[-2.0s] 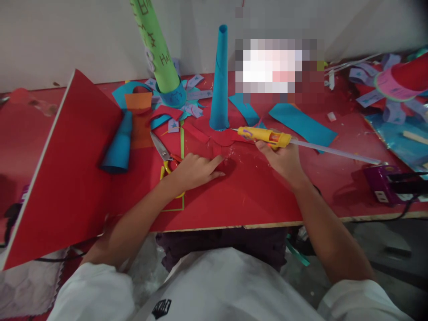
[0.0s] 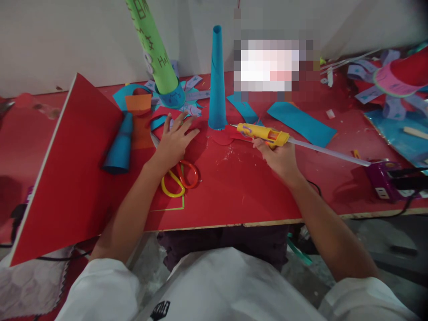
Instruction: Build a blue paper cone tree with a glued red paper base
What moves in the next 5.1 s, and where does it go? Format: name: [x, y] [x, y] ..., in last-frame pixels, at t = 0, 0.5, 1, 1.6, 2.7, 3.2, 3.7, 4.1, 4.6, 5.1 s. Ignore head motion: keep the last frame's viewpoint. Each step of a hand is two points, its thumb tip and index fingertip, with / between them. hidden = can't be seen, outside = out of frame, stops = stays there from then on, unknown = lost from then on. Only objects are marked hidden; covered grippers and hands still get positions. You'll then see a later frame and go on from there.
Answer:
yellow hot glue gun: [263, 134] [266, 134] [277, 126] [275, 127] [263, 135] [253, 143] [252, 145] [248, 148] [251, 147] [252, 146]
red paper strip: [201, 137] [195, 137] [186, 139] [213, 162] [228, 162] [229, 178] [235, 180] [236, 181] [237, 181] [235, 170]
left hand: [184, 138]/[201, 133] [191, 134]/[197, 133] [177, 118]/[174, 118] [215, 141]/[212, 144] [223, 170]/[224, 165] [225, 174]/[227, 177] [228, 178]/[226, 180] [228, 178]/[227, 180] [229, 178]/[227, 180] [233, 178]/[234, 168]
right hand: [253, 139]/[255, 144] [256, 137]/[257, 142] [270, 129]/[264, 139] [268, 130]/[263, 141] [254, 138]/[257, 146] [245, 148]/[257, 154] [243, 153]/[251, 153] [239, 155]/[247, 153] [243, 154]/[251, 154] [244, 154]/[249, 152]

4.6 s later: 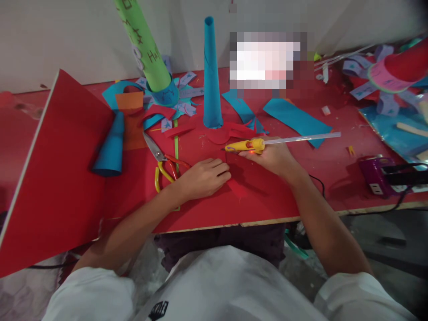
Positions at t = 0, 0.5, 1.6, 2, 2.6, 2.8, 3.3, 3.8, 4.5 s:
red paper strip: [233, 182] [231, 171] [223, 157] [220, 154] [222, 161] stops
left hand: [225, 178]/[224, 179] [229, 178]/[230, 167] [226, 172]/[219, 165] [225, 173]/[218, 163] [230, 176]/[212, 159] [229, 176]/[213, 160] [230, 175]/[212, 158] [228, 173]/[212, 161] [224, 173]/[216, 153]

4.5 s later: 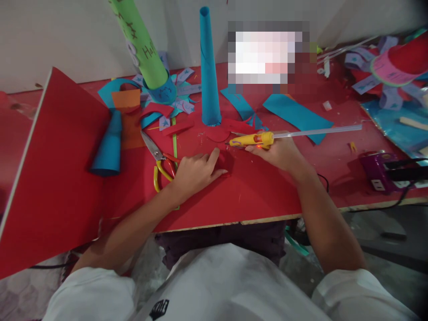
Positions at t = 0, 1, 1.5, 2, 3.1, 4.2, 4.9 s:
yellow hot glue gun: [254, 140] [247, 142] [243, 146] [243, 144] [253, 139] [268, 128] [266, 129]
red paper strip: [223, 160] [223, 161] [221, 158] [220, 159] [220, 157] [215, 160] [211, 143]
left hand: [224, 171]/[215, 151] [225, 176]/[214, 157] [227, 179]/[223, 163] [228, 179]/[222, 164] [220, 171]/[222, 167] [212, 161]/[210, 155] [207, 145]/[202, 152]
right hand: [243, 148]/[251, 146] [239, 151]/[244, 147] [236, 153]/[240, 145] [236, 151]/[241, 147] [243, 145]/[250, 144] [256, 132]/[259, 134] [254, 134]/[259, 136]

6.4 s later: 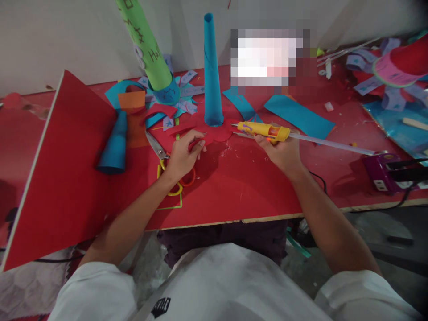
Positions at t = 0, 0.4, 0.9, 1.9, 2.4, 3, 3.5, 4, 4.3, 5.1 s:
yellow hot glue gun: [265, 131] [264, 131] [265, 131] [262, 134] [254, 137] [231, 154] stops
red paper strip: [203, 140] [204, 141] [203, 142] [183, 120] [179, 129] [209, 138] [225, 149] [228, 153] [228, 153] [228, 143]
left hand: [204, 141]/[204, 143] [203, 139]/[204, 143] [204, 141]/[201, 147] [185, 120]/[181, 125] [188, 123]/[183, 134] [211, 142]/[208, 149] [218, 153]/[217, 162] [220, 158]/[221, 162] [219, 158]/[221, 161] [214, 150]/[210, 159]
right hand: [252, 137]/[257, 136] [253, 136]/[257, 136] [253, 136]/[257, 137] [249, 140]/[255, 142] [244, 145]/[251, 142] [243, 150]/[238, 139] [231, 151]/[232, 148] [232, 151]/[235, 154] [233, 152]/[235, 155] [244, 141]/[239, 147]

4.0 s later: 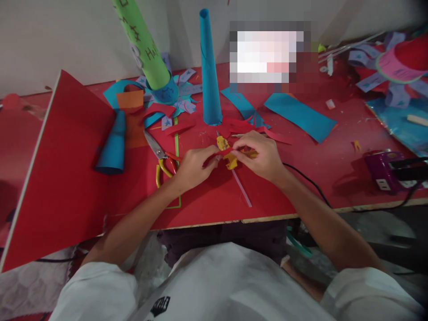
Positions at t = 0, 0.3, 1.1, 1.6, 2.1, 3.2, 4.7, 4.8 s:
yellow hot glue gun: [229, 154] [229, 154] [229, 154] [229, 154] [229, 154] [229, 154] [287, 121] [289, 119]
red paper strip: [225, 152] [226, 153] [226, 143] [223, 150] [226, 154] [226, 154] [175, 126] [175, 126]
left hand: [218, 157]/[219, 161] [218, 157]/[220, 160] [213, 150]/[209, 159] [221, 153]/[214, 165] [220, 156]/[217, 165] [215, 157]/[217, 163] [228, 127]/[242, 121] [236, 122]/[241, 125]
right hand: [231, 151]/[233, 154] [231, 152]/[234, 155] [242, 140]/[238, 147] [231, 150]/[230, 147] [226, 157]/[234, 154] [231, 153]/[237, 155] [248, 140]/[251, 133] [248, 141]/[253, 133]

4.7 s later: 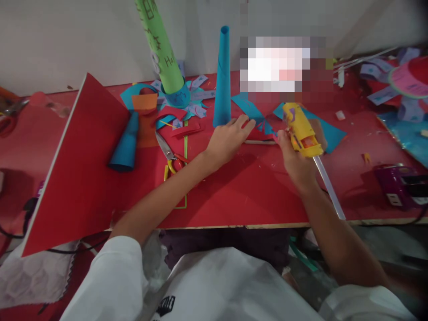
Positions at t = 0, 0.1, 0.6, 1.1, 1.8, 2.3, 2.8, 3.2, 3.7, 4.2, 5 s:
yellow hot glue gun: [301, 130] [303, 129] [310, 127] [286, 130] [275, 135] [270, 136] [269, 137] [270, 138] [255, 150] [246, 158] [242, 160]
long red paper strip: [253, 133] [253, 133] [245, 136] [219, 156] [228, 168] [227, 169] [228, 177] [227, 171] [221, 181] [222, 188] [222, 188]
left hand: [238, 132]/[252, 127] [246, 128]/[251, 130] [226, 138]/[231, 142] [213, 176]/[220, 165] [220, 164]/[221, 165] [217, 163]/[219, 165] [219, 168]/[225, 171] [220, 169]/[223, 169] [217, 171]/[224, 172] [217, 178]/[226, 178] [217, 176]/[226, 177]
right hand: [259, 146]/[262, 139] [258, 147]/[263, 139] [284, 130]/[289, 130] [267, 134]/[273, 134] [259, 142]/[265, 137] [255, 142]/[261, 141] [254, 143]/[259, 143] [254, 143]/[260, 144] [245, 153]/[256, 156] [243, 159]/[254, 162] [241, 159]/[253, 162]

